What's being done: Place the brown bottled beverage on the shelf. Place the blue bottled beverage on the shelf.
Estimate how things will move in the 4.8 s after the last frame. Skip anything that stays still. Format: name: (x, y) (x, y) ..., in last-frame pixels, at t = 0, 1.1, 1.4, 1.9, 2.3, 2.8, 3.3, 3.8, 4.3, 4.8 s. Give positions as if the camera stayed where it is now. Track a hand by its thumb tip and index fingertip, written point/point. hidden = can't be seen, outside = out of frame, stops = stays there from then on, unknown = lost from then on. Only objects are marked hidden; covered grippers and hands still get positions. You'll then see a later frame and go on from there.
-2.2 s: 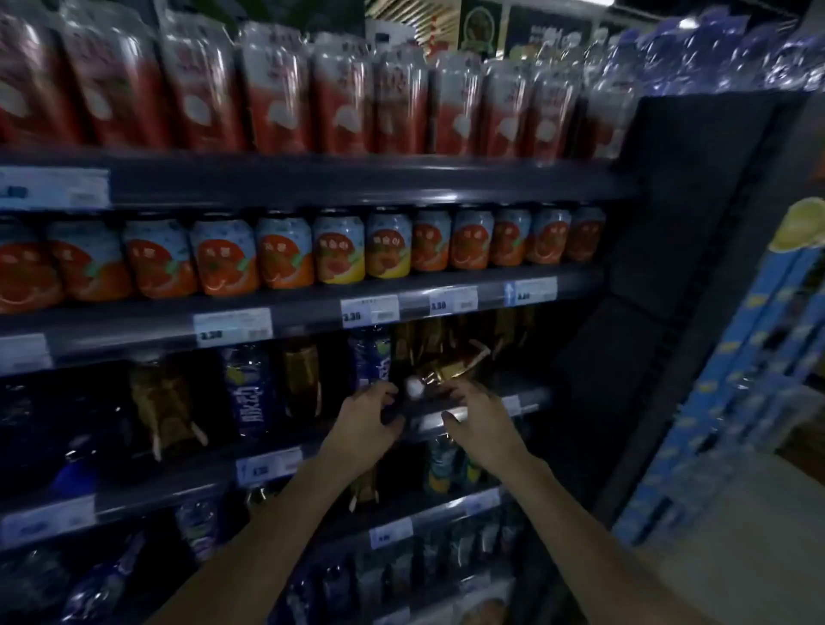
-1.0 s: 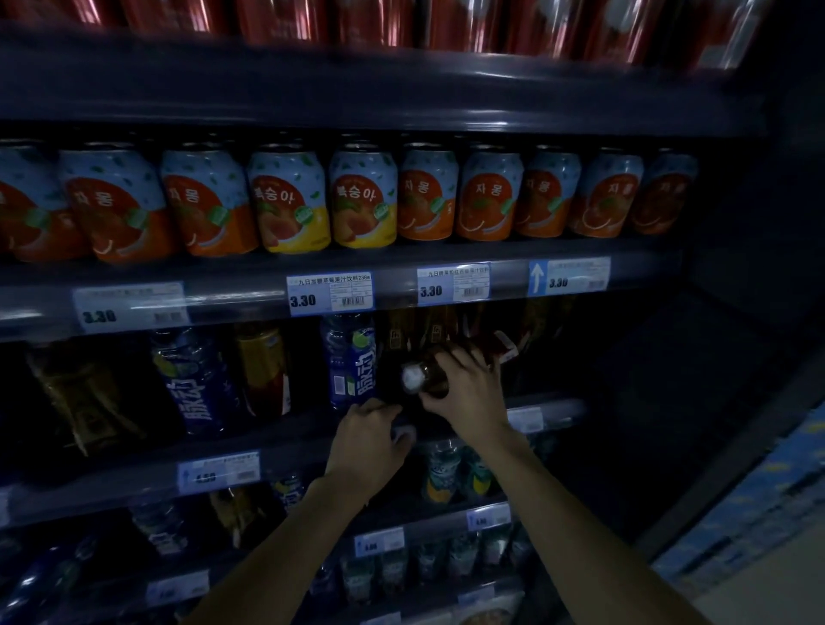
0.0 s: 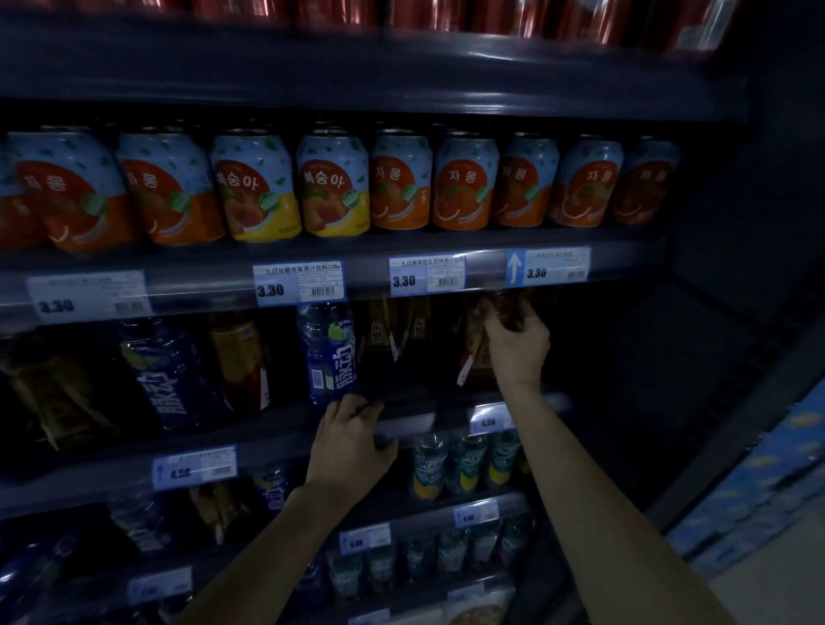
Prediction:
brown drink bottle with white cap: (490, 338) (469, 325) (467, 321) (460, 319) (460, 319) (460, 319) hidden hidden hidden hidden
left hand: (391, 434)/(378, 399) (397, 429)/(381, 398) (393, 425)/(376, 397) (334, 421)/(323, 385) (184, 448)/(171, 409) outside outside outside outside outside
right hand: (485, 300)/(496, 295) (457, 333)/(475, 322) (452, 332)/(484, 317) (391, 362)/(421, 339) (247, 398)/(272, 365) (38, 467)/(72, 421) (33, 505)/(63, 458) (22, 516)/(69, 455) (4, 514)/(78, 454) (44, 497)/(115, 452)

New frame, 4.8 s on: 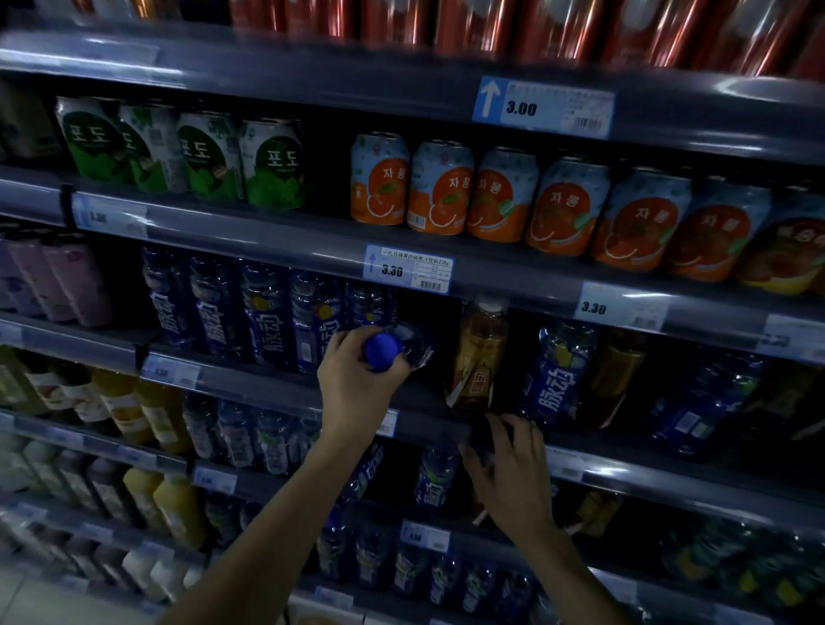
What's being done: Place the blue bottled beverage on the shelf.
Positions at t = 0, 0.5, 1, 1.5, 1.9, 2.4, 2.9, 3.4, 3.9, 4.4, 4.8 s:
large blue drink bottle: (402, 348) (405, 334) (418, 332) (431, 335) (437, 330) (433, 329) (434, 332) (426, 341) stops
left hand: (403, 356)/(386, 331) (402, 312)/(371, 292) (426, 300)/(400, 289) (445, 330)/(407, 303) (439, 349)/(416, 324) (440, 346)/(412, 321) (438, 350)/(421, 329) (425, 365)/(402, 338) (426, 369)/(396, 340) (432, 375)/(399, 344) (427, 378)/(393, 350)
right hand: (467, 441)/(490, 421) (469, 444)/(490, 420) (471, 449)/(488, 421) stops

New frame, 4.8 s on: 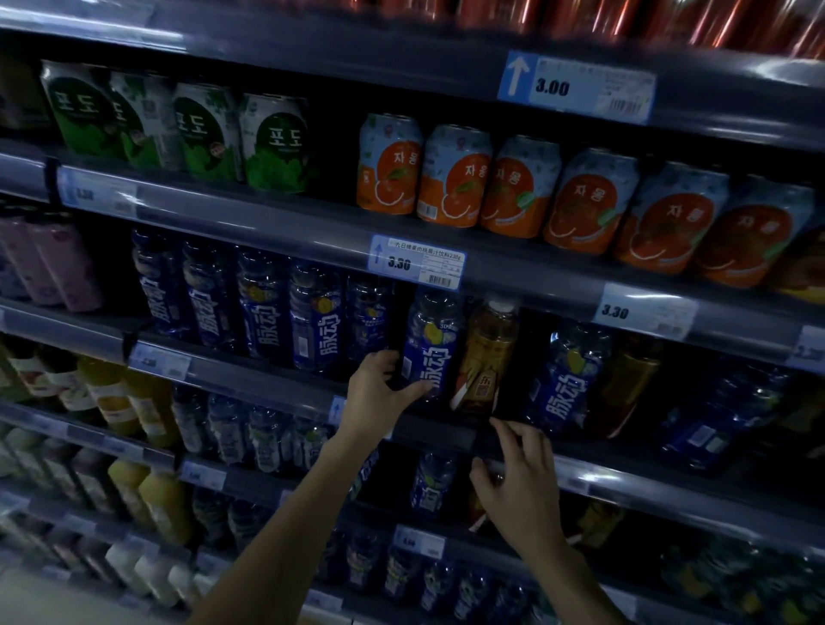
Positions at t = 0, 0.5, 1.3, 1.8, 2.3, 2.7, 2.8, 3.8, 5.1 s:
small blue drink bottle: (363, 472) (363, 472) (363, 472) (363, 472) (363, 472) (348, 474) (348, 474) (369, 461) (386, 456)
left hand: (429, 380)/(394, 349) (421, 380)/(400, 353) (389, 430)/(376, 405) (338, 495)/(319, 474) (331, 515)/(310, 503) (333, 515)/(317, 503) (332, 515)/(317, 499) (372, 441)/(356, 422) (380, 482)/(369, 454)
right hand: (476, 461)/(492, 425) (475, 460)/(494, 424) (457, 485)/(486, 448) (392, 542)/(415, 505) (361, 537)/(385, 506) (366, 533)/(390, 500) (365, 535)/(390, 501) (372, 540)/(395, 501) (374, 535)/(397, 499)

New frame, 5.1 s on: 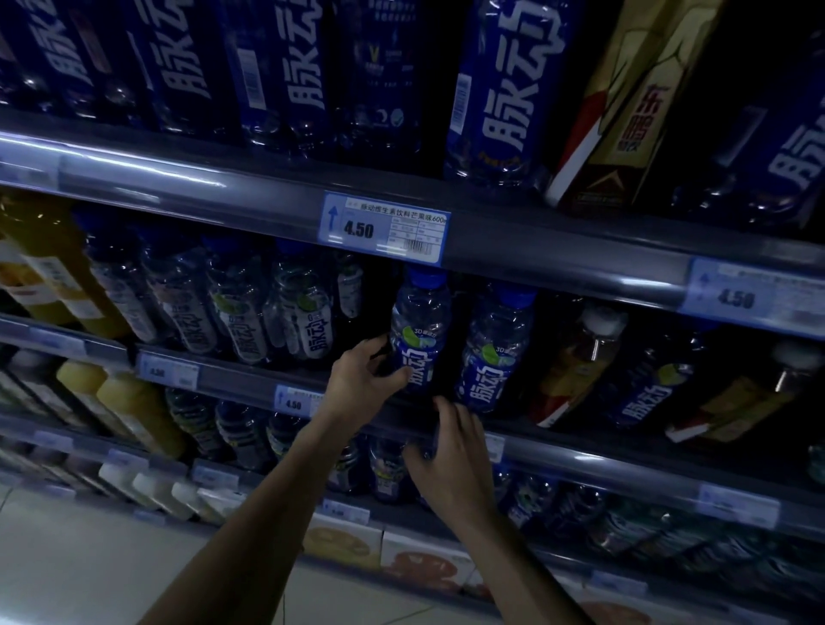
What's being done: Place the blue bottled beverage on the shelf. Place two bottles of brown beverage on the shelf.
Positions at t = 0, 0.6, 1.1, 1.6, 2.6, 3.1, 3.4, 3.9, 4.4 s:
brown drink bottle with white cap: (577, 367) (577, 367) (577, 367) (577, 367) (572, 365) (606, 373) (638, 397) outside outside
brown drink bottle with white cap: (745, 399) (745, 399) (745, 399) (745, 399) (740, 395) (774, 420) outside outside outside
left hand: (411, 367)/(391, 334) (404, 396)/(382, 364) (524, 429)/(496, 387) (613, 412)/(549, 363) (605, 391)/(543, 356) (651, 413)/(570, 373) (670, 447)/(610, 395) outside outside
right hand: (408, 436)/(435, 390) (431, 453)/(458, 407) (559, 458)/(590, 417) (695, 454)/(737, 427) (692, 410)/(753, 395) (719, 436)/(788, 423) (763, 460)/outside outside outside

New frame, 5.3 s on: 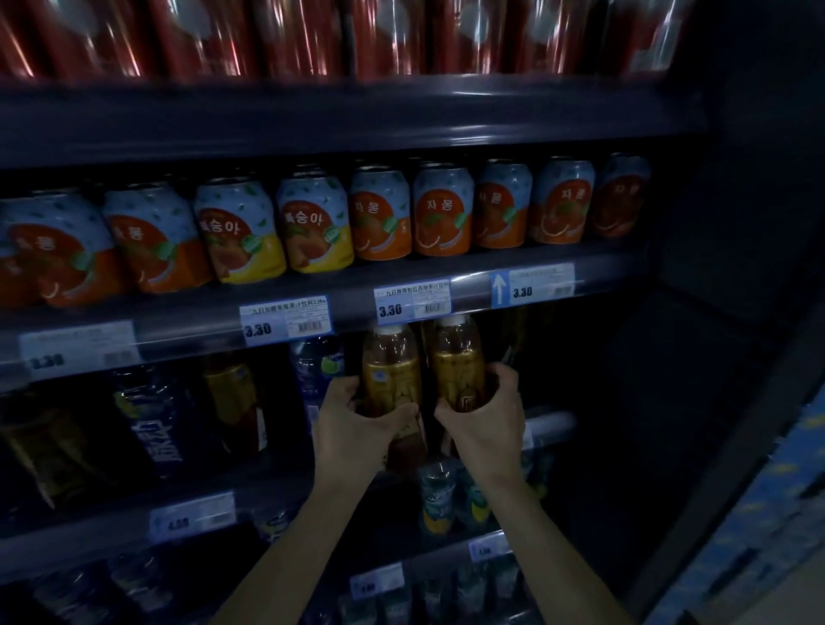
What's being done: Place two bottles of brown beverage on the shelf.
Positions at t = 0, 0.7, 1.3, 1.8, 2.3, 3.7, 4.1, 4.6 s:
brown drink bottle with white cap: (394, 390) (396, 381) (408, 367) (408, 367) (412, 371) (511, 353) stops
brown drink bottle with white cap: (459, 378) (464, 363) (468, 359) (470, 360) (470, 361) (556, 347) stops
left hand: (417, 407)/(371, 382) (415, 384)/(363, 362) (424, 376)/(373, 355) (430, 383)/(374, 356) (436, 399)/(380, 377) (526, 387)/(471, 356) (524, 389)/(471, 357) (489, 403)/(452, 372)
right hand: (435, 401)/(484, 361) (438, 377)/(482, 347) (445, 373)/(484, 345) (445, 386)/(491, 354) (451, 393)/(486, 364) (535, 382)/(560, 361) (536, 383)/(567, 356) (530, 398)/(565, 370)

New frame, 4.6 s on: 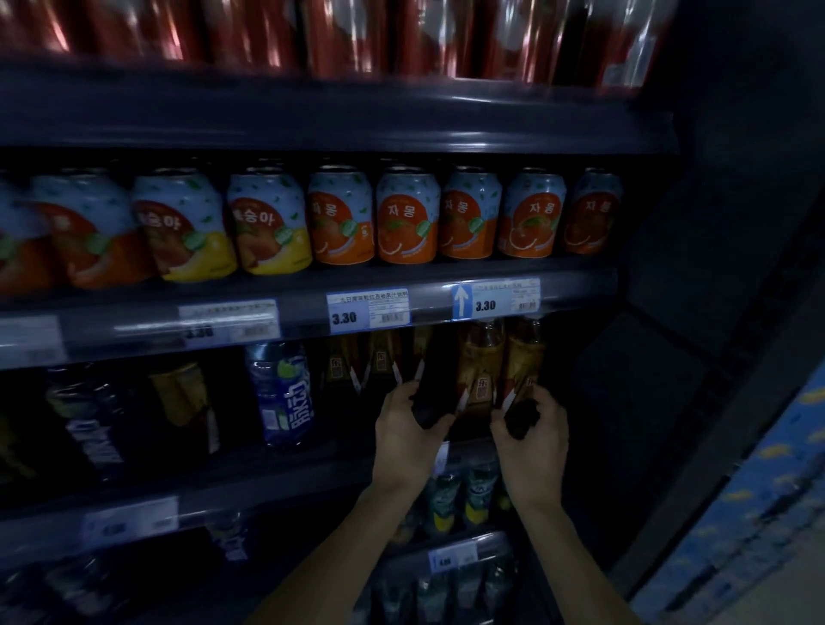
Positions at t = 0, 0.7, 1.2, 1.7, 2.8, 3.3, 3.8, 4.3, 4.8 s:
brown drink bottle with white cap: outside outside outside outside (12, 427) (12, 431) (13, 434) (4, 464) (133, 456)
brown drink bottle with white cap: (186, 408) (186, 408) (186, 408) (191, 400) (188, 401) (193, 398) (198, 399) (199, 429) (268, 445)
left hand: (452, 415)/(417, 381) (215, 458)/(183, 423) (12, 474)/outside (20, 465)/outside (42, 455)/outside (48, 458)/outside (49, 459)/outside (53, 495)/outside (158, 510)/(100, 463)
right hand: (494, 412)/(531, 385) (267, 444)/(309, 405) (156, 439)/(201, 401) (166, 424)/(220, 384) (161, 442)/(207, 400) (156, 432)/(213, 396) (154, 437)/(220, 402) (141, 465)/(203, 421) (208, 488)/(273, 441)

